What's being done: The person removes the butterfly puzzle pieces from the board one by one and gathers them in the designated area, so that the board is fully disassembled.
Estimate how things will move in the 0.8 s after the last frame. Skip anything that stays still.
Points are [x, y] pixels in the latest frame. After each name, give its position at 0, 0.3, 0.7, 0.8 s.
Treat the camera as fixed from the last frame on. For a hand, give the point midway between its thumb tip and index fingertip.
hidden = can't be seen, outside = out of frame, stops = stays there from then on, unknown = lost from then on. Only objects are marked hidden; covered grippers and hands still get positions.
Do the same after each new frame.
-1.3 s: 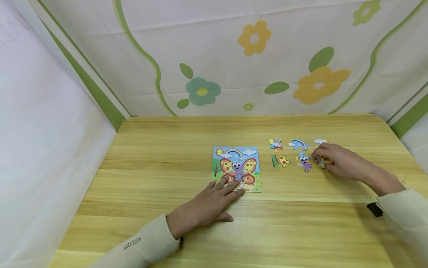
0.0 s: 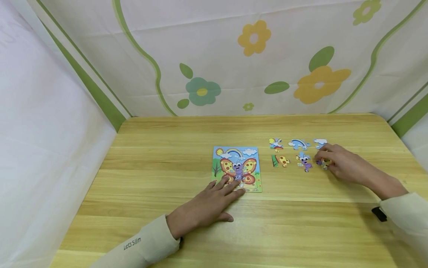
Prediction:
right hand: [325, 165] [322, 163] [298, 157] unknown

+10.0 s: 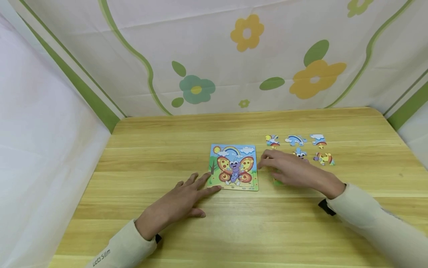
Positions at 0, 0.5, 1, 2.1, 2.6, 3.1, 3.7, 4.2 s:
right hand: [266, 174] [237, 177] [234, 179] [231, 181] stops

